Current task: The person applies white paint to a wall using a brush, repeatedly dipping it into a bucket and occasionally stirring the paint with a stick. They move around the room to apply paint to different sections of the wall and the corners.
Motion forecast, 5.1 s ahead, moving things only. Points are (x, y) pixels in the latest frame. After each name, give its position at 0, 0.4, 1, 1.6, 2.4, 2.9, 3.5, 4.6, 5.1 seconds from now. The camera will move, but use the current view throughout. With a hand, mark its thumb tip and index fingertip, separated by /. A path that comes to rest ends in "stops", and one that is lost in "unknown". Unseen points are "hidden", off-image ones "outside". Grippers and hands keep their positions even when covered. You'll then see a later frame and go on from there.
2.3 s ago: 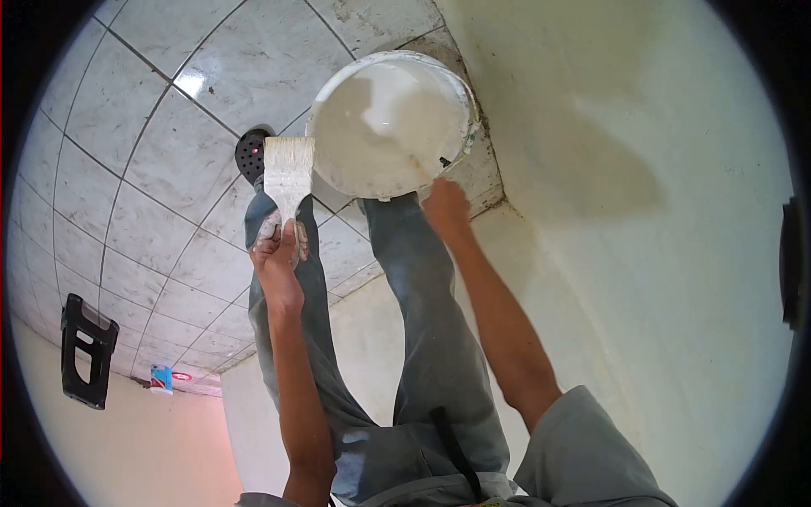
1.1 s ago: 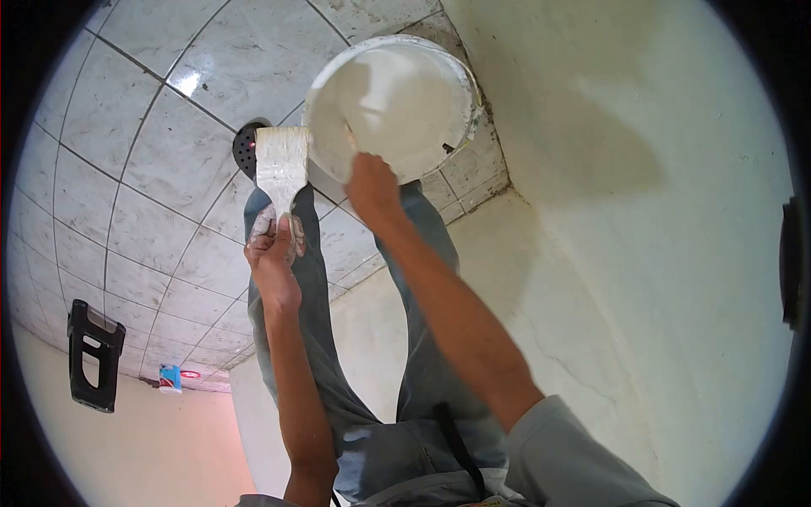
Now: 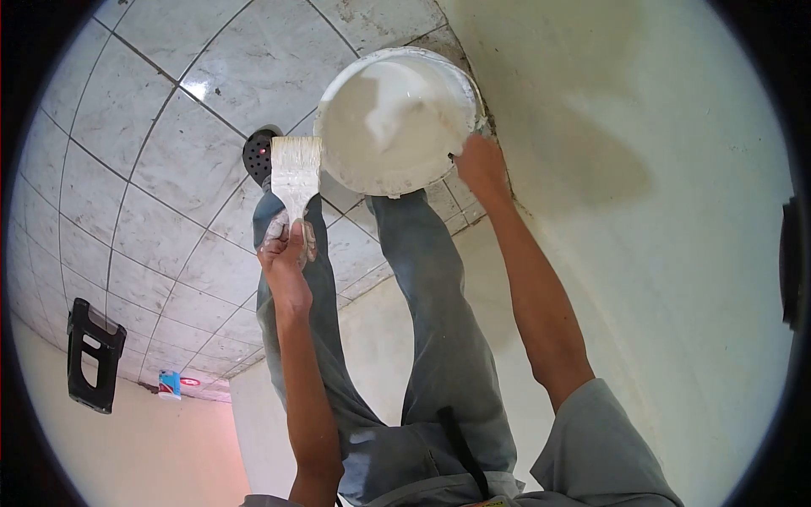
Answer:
wide white paintbrush: (295, 180) (299, 183) (302, 184) (299, 184) (300, 183) (301, 184) (252, 229) outside outside
wooden stirring stick: (444, 127) (363, 156) (368, 152) (408, 159) (389, 119) (374, 136) (457, 179) (579, 405) (562, 452)
left hand: (296, 222)/(305, 221) (301, 224)/(308, 222) (303, 225)/(310, 225) (302, 224)/(309, 224) (300, 227)/(310, 224) (303, 224)/(310, 223) (252, 290)/(262, 292) outside outside
right hand: (459, 153)/(466, 151) (377, 202)/(379, 201) (384, 194)/(392, 187) (419, 179)/(425, 175) (401, 148)/(404, 146) (395, 165)/(400, 163) (478, 236)/(480, 244) (557, 415)/(559, 404) (548, 446)/(547, 438)

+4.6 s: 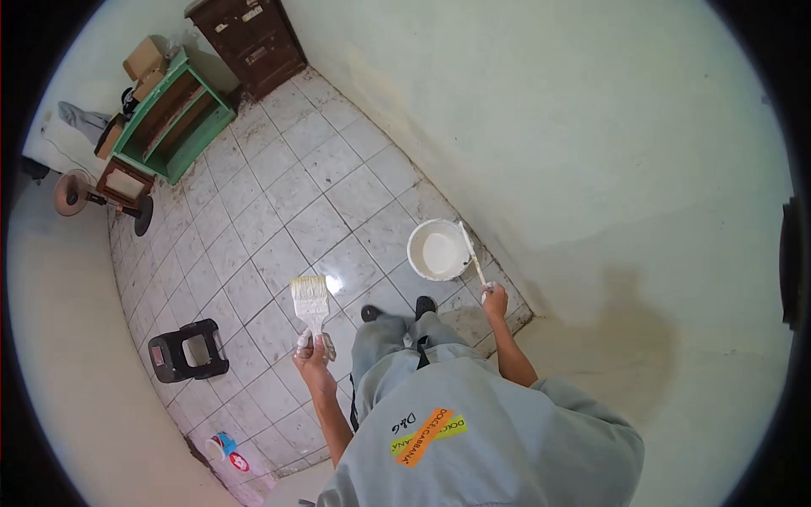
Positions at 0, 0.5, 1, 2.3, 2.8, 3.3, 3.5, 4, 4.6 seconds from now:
wide white paintbrush: (312, 305) (265, 373) (264, 401) (300, 325) (333, 305) (359, 293) (357, 292) (360, 297) (351, 306)
wooden stirring stick: (475, 260) (472, 274) (473, 282) (476, 267) (476, 269) (482, 262) (481, 264) (486, 262) (490, 258)
left hand: (317, 335)/(316, 328) (276, 400)/(275, 391) (276, 425)/(276, 418) (314, 363)/(312, 353) (339, 343)/(339, 334) (359, 330)/(358, 322) (358, 330)/(356, 321) (362, 334)/(361, 324) (354, 343)/(353, 334)
right hand: (483, 287)/(487, 287) (484, 303)/(484, 302) (488, 309)/(487, 310) (487, 286)/(492, 291) (489, 288)/(492, 294) (495, 286)/(497, 287) (498, 282)/(501, 287) stops

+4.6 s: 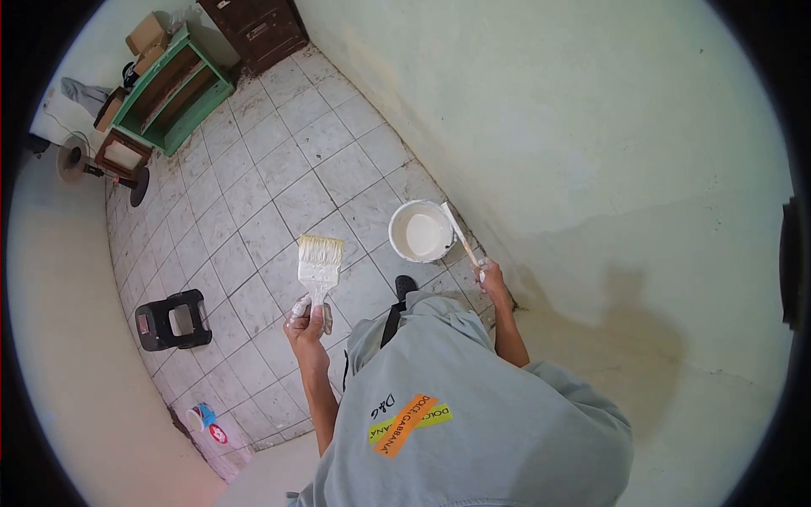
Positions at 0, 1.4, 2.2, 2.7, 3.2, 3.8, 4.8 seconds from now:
wide white paintbrush: (318, 270) (212, 404) (175, 469) (174, 477) (183, 502) (168, 495) (144, 433)
wooden stirring stick: (463, 240) (308, 232) (121, 385) (133, 429) (150, 439) (161, 440) hidden
left hand: (318, 305)/(319, 297) (224, 426)/(222, 417) (182, 471)/(182, 469) (179, 476)/(178, 474) (183, 499)/(184, 498) (162, 491)/(164, 490) (133, 417)/(138, 420)
right hand: (474, 265)/(474, 268) (330, 276)/(327, 275) (133, 386)/(136, 387) (137, 421)/(141, 421) (149, 436)/(153, 434) (159, 440)/(161, 438) (164, 413)/(167, 412)

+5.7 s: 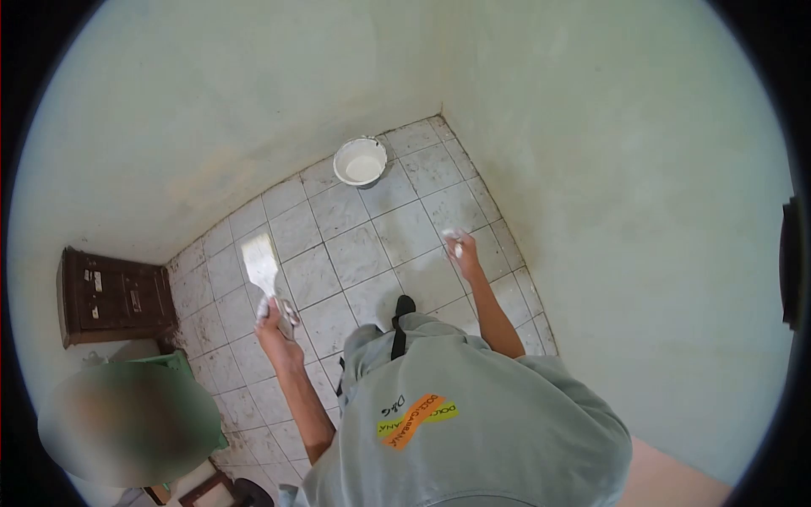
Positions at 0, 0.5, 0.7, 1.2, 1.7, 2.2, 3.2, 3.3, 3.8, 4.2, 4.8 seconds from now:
wide white paintbrush: (262, 267) (297, 255) (314, 241) (252, 431) (297, 282) (342, 220) (341, 227) (341, 227) (325, 217) (308, 209) (266, 168)
left hand: (272, 302)/(279, 299) (295, 286)/(304, 283) (307, 277)/(316, 275) (264, 446)/(268, 441) (306, 293)/(310, 294) (343, 222)/(349, 227) (343, 233)/(347, 236) (344, 233)/(348, 236) (328, 225)/(329, 226) (313, 218)/(310, 224) (268, 183)/(272, 181)
right hand: (446, 241)/(445, 238) (407, 263)/(403, 259) (380, 269)/(377, 264) (394, 432)/(395, 421) (368, 233)/(362, 213) (363, 172)/(364, 174) (363, 190)/(363, 193) (360, 194)/(360, 197) (380, 181)/(376, 186) (389, 159)/(391, 164) (394, 138)/(394, 147)

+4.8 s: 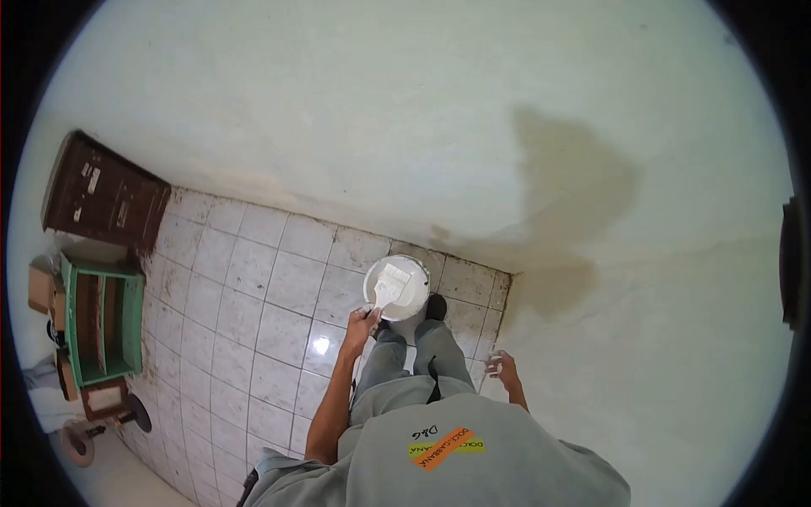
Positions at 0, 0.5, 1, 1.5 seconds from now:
wide white paintbrush: (389, 288) (400, 296) (421, 285) (554, 239)
left hand: (378, 312)/(383, 313) (385, 323)/(392, 325) (412, 316)/(419, 312) (537, 277)/(539, 275)
right hand: (498, 354)/(491, 354) (498, 362)/(492, 358) (516, 349)/(510, 346) (565, 294)/(554, 293)

